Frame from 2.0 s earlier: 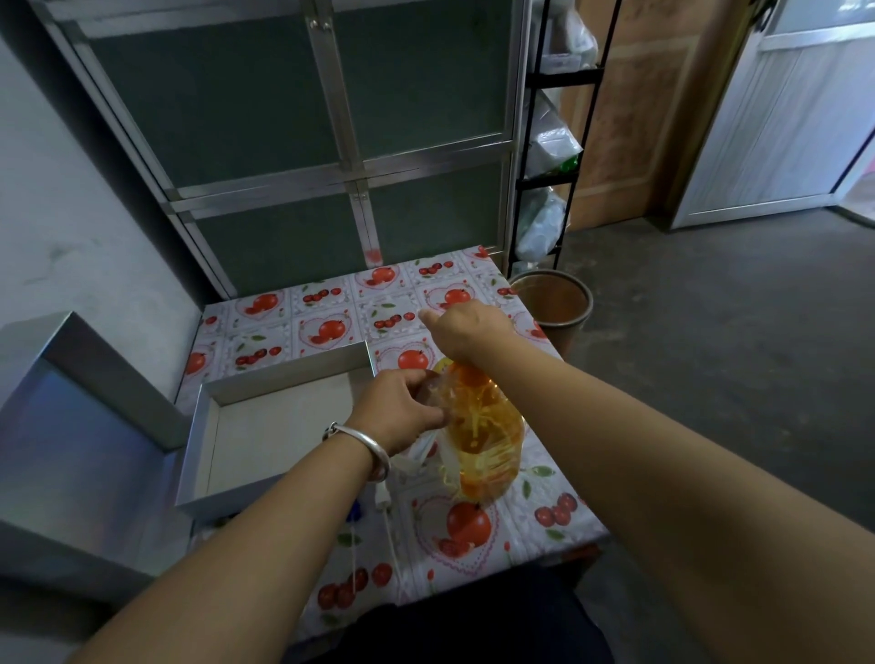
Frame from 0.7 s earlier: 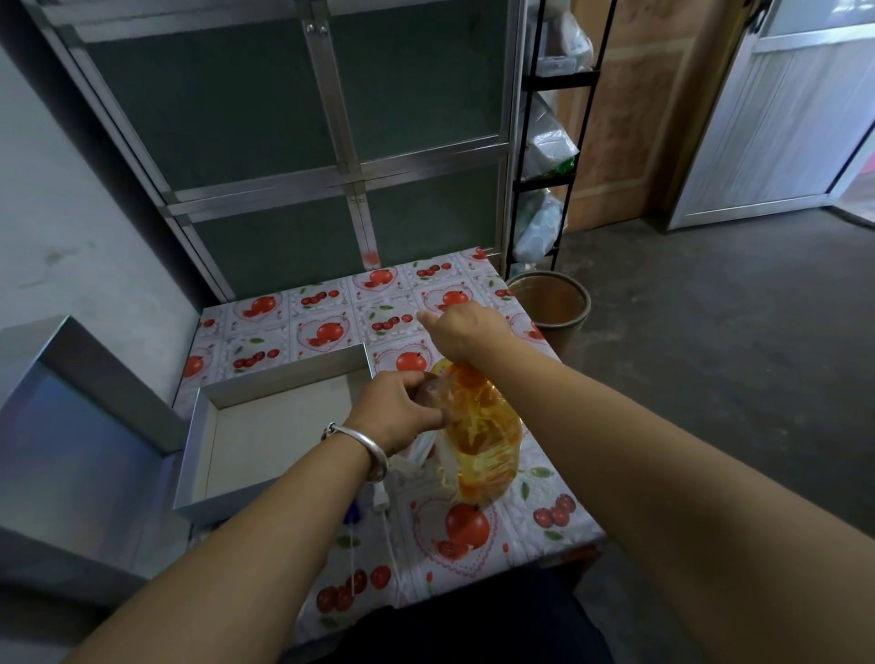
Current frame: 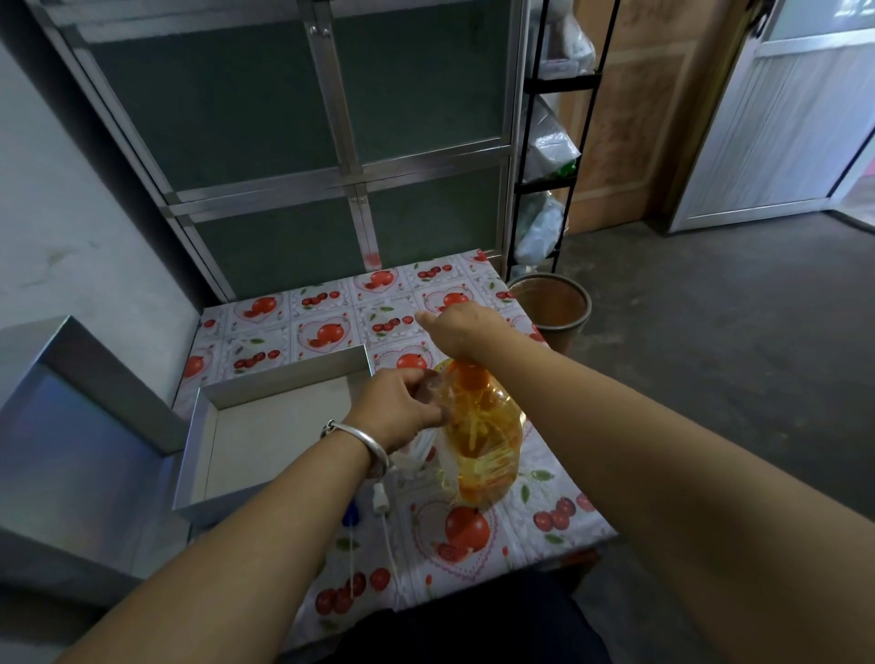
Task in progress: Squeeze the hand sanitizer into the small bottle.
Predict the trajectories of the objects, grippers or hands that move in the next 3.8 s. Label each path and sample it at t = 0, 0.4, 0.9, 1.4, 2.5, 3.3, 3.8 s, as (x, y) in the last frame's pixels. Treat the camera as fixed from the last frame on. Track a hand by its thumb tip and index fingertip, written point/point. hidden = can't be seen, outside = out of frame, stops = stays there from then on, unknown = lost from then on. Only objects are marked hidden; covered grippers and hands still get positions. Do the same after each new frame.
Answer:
right hand: (425, 310)/(438, 307) (423, 312)/(440, 304) (436, 317)/(429, 297) (429, 311)/(437, 305) (429, 314)/(433, 299) (415, 309)/(439, 336) (420, 308)/(454, 346)

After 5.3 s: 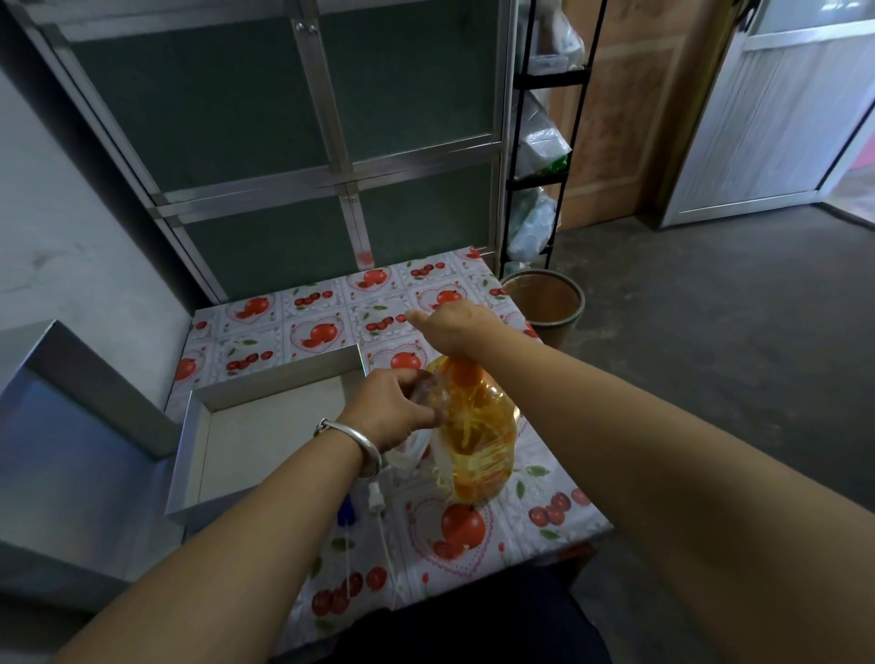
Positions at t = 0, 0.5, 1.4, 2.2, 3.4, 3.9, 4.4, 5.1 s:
right hand: (409, 309)/(431, 313) (405, 310)/(433, 325) (412, 310)/(425, 317) (412, 306)/(429, 310) (407, 304)/(428, 311) (416, 307)/(427, 305) (415, 310)/(429, 328) (406, 305)/(440, 332)

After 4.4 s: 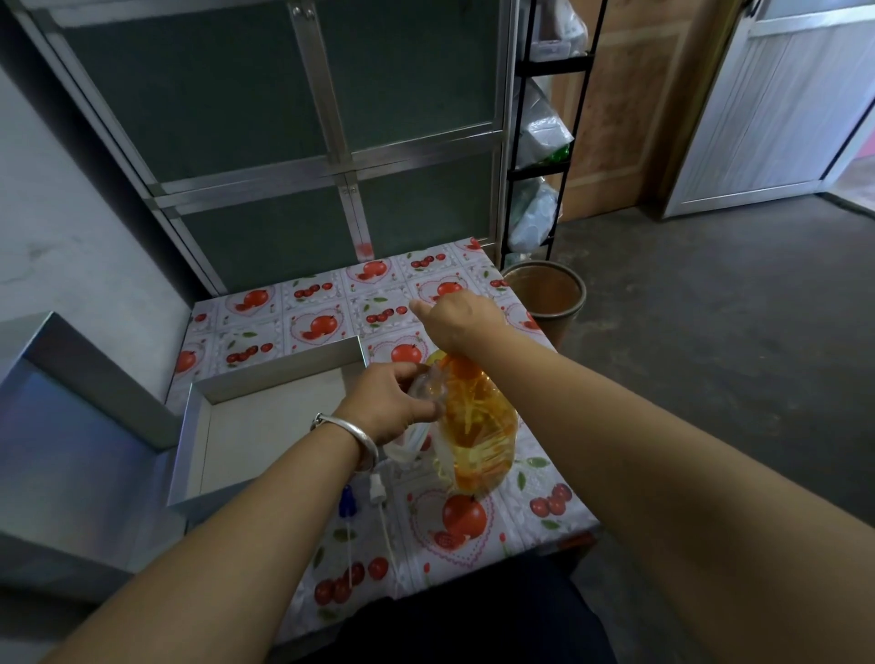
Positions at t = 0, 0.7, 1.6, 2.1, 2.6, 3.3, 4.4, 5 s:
right hand: (415, 301)/(429, 319) (407, 296)/(441, 323) (415, 303)/(424, 297) (422, 303)/(419, 288) (411, 301)/(438, 319) (410, 301)/(428, 302) (418, 300)/(440, 323) (408, 295)/(437, 320)

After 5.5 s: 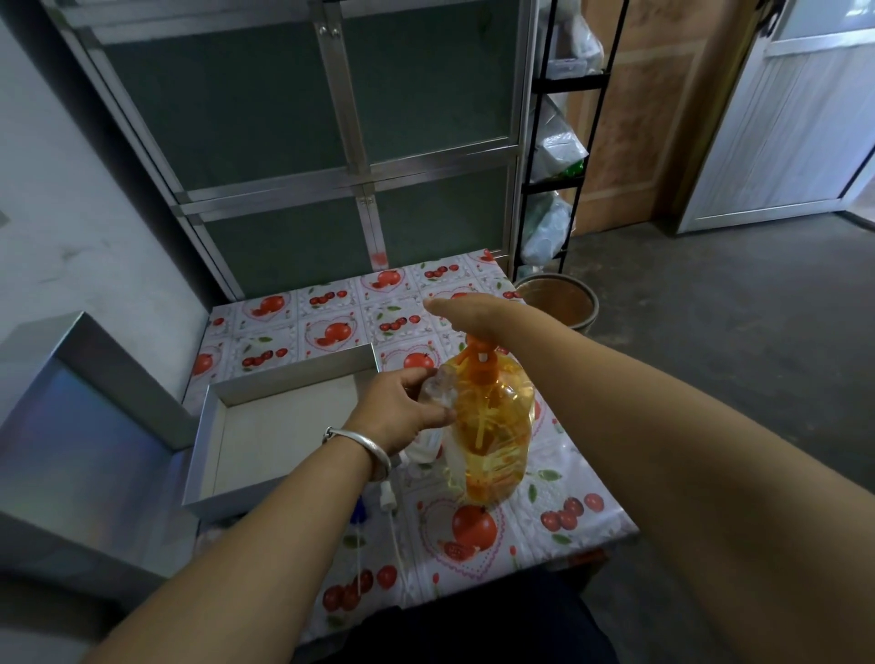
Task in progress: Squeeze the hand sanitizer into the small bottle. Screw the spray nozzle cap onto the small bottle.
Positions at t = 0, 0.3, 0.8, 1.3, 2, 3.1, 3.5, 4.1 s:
small clear plastic bottle: (432, 415) (414, 409) (305, 461) (279, 504) (342, 493) (329, 451) stops
white spray nozzle cap with tube: (387, 498) (387, 498) (387, 498) (387, 498) hidden (334, 326) (338, 310) (310, 396)
left hand: (458, 415)/(451, 377) (437, 407)/(425, 364) (322, 454)/(306, 408) (296, 492)/(273, 452) (360, 489)/(339, 453) (347, 445)/(326, 425) (345, 441)/(323, 422) (345, 431)/(324, 409)
right hand: (417, 299)/(442, 311) (388, 305)/(413, 312) (323, 367)/(323, 376) (345, 452)/(347, 469) (378, 487)/(387, 481) (326, 329)/(336, 326) (327, 313)/(337, 311) (308, 405)/(313, 391)

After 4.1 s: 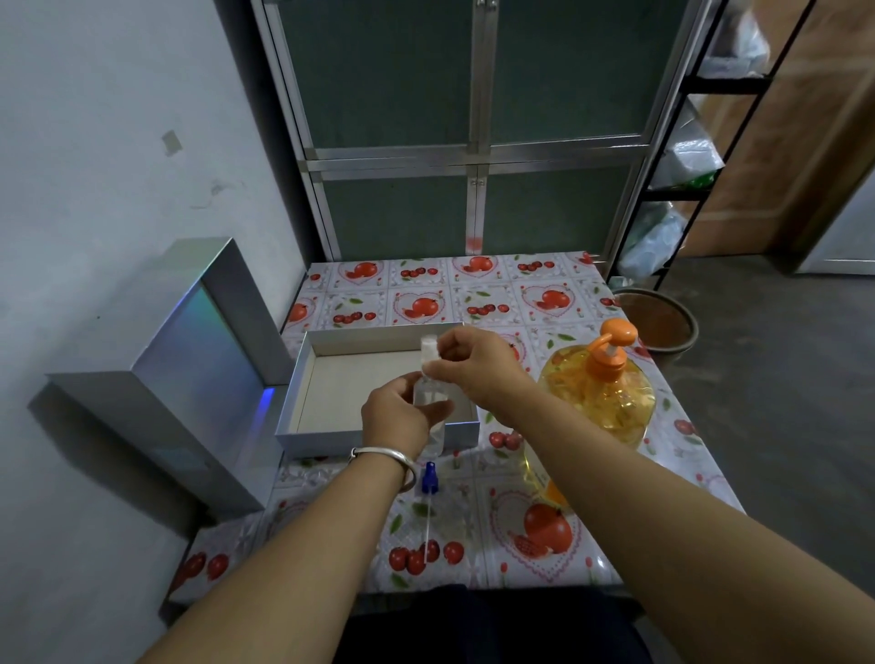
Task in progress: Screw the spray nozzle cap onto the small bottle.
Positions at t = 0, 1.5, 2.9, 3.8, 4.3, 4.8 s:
small clear plastic bottle: (431, 411) (430, 384) (433, 387) (394, 417) (336, 432) (317, 432)
white spray nozzle cap with tube: (429, 353) (430, 324) (431, 329) (389, 356) (333, 378) (315, 383)
left hand: (452, 396)/(430, 371) (452, 366)/(433, 344) (452, 368)/(436, 350) (421, 393)/(403, 369) (369, 417)/(355, 384) (354, 416)/(336, 386)
right hand: (424, 362)/(430, 350) (420, 339)/(416, 329) (415, 343)/(416, 333) (366, 370)/(391, 364) (325, 396)/(335, 383) (310, 403)/(320, 386)

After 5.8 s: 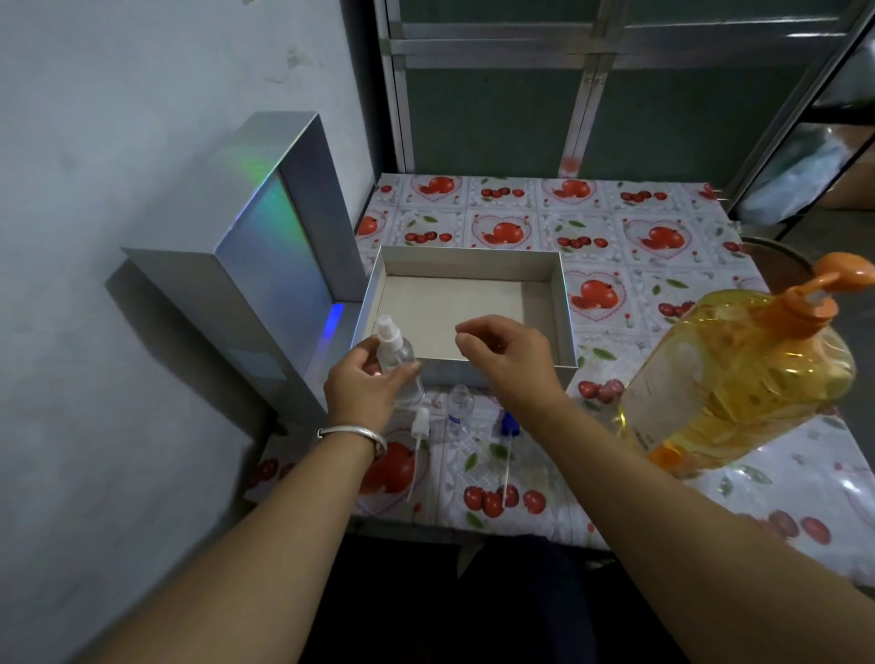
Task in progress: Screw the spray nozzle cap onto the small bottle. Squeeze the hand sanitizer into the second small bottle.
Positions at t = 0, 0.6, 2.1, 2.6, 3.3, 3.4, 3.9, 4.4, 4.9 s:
small clear plastic bottle: (399, 368) (355, 373) (388, 383) stops
white spray nozzle cap with tube: (388, 331) (343, 339) (381, 353) stops
small clear plastic bottle: (459, 412) (459, 412) (424, 394) (556, 322) (680, 327) (685, 326) (691, 330) stops
left hand: (417, 355)/(393, 338) (372, 360)/(350, 344) (385, 384)/(378, 363) (565, 362)/(583, 292) (742, 360)/(734, 306) (750, 361)/(744, 307) (766, 369)/(755, 315) (769, 370)/(763, 315) (770, 374)/(762, 324)
right hand: (459, 332)/(452, 329) (381, 425)/(361, 412) (411, 411)/(419, 385) (546, 343)/(555, 320) (785, 184)/(762, 228) (765, 197)/(748, 232) (753, 239)/(761, 256) (749, 221)/(768, 257) (744, 216)/(753, 253)

